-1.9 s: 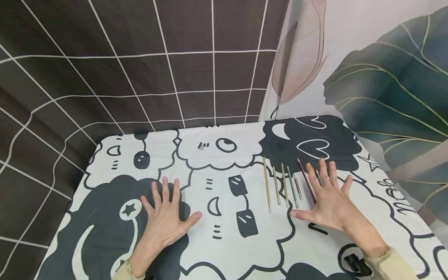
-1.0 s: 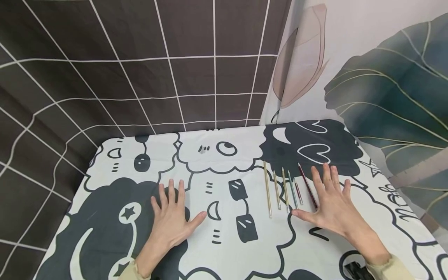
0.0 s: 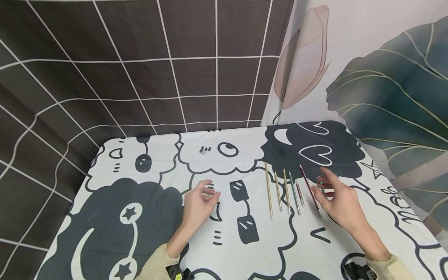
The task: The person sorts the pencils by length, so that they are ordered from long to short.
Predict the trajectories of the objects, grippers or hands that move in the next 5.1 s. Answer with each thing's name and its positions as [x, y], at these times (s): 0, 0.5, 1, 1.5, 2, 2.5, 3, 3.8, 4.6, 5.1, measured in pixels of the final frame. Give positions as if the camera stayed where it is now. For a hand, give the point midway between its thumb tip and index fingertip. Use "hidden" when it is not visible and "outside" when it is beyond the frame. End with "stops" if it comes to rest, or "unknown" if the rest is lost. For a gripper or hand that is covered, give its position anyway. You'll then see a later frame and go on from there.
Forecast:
left hand: [218, 188] [228, 188] [247, 190] [256, 189] [263, 189] [268, 189] [271, 189] [271, 190] [272, 192] [272, 194]
right hand: [322, 180] [322, 184] [321, 185] [321, 186] [320, 187] [320, 187] [320, 187] [319, 188] [321, 189] [318, 191]

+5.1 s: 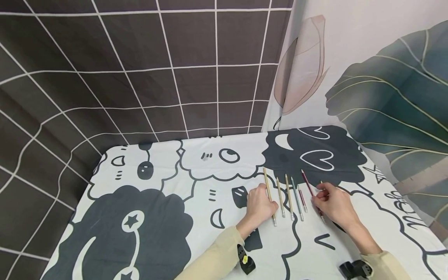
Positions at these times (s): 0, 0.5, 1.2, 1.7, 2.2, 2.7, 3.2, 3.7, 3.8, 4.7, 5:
long yellow pencil: [270, 196] [269, 196] [269, 195] [267, 195] [264, 197] [258, 197] [248, 198] [241, 200] [238, 199] [227, 200] [221, 200]
long red pencil: [312, 195] [313, 196] [312, 196] [313, 196] [310, 197] [303, 197] [293, 197] [283, 198] [281, 198] [269, 199] [265, 198]
left hand: [274, 199] [273, 198] [272, 196] [270, 196] [268, 197] [262, 198] [252, 198] [244, 199] [241, 199] [230, 199] [223, 199]
right hand: [320, 196] [319, 196] [319, 198] [318, 198] [315, 197] [308, 198] [297, 198] [288, 198] [286, 197] [274, 197] [270, 197]

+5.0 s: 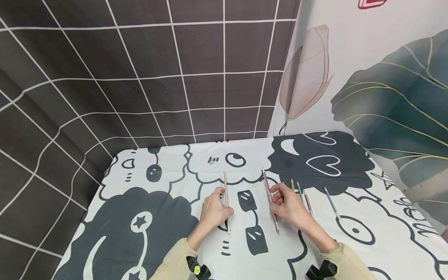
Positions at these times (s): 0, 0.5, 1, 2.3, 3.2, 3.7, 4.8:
long yellow pencil: [227, 202] [218, 203] [210, 204] [205, 207] stops
long red pencil: [271, 201] [269, 200] [266, 201] [251, 204] [236, 206] [229, 206] [219, 205]
left hand: [229, 202] [221, 202] [212, 203] [207, 205] stops
right hand: [276, 200] [273, 200] [270, 201] [255, 204] [240, 206] [232, 209] [222, 207]

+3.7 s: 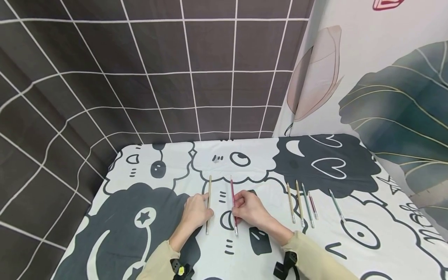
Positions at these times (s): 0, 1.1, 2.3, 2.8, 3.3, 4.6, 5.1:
long red pencil: [234, 205] [222, 203] [218, 205] [217, 205] [216, 208] [219, 210] [222, 207]
right hand: [237, 208] [226, 205] [222, 206] stops

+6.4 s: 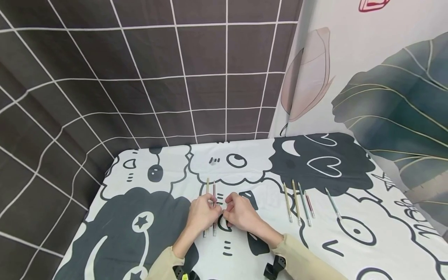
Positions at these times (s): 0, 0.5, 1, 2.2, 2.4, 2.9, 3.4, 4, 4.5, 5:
left hand: [219, 206] [224, 206] [229, 207] [253, 204] [256, 203] [263, 202] [270, 201] [280, 203] [288, 206] [297, 208]
right hand: [228, 209] [234, 209] [243, 206] [263, 203] [265, 203] [274, 202] [281, 202] [290, 202] [298, 202] [306, 203]

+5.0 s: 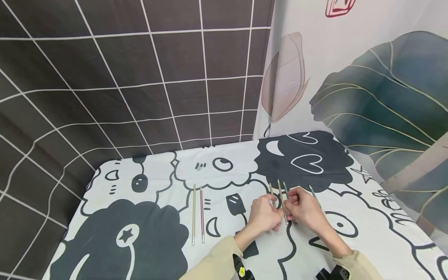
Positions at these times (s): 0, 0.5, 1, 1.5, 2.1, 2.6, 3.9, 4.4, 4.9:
medium yellow pencil: [283, 201] [283, 201] [283, 201] [283, 201] [289, 193] [289, 193] [293, 195] [293, 200] [288, 202]
medium green pencil: [286, 191] [286, 191] [286, 191] [286, 191] [286, 191] [301, 202] [302, 206] [305, 208] [301, 206]
right hand: [291, 201] [295, 201] [298, 203] [300, 203] [299, 205] stops

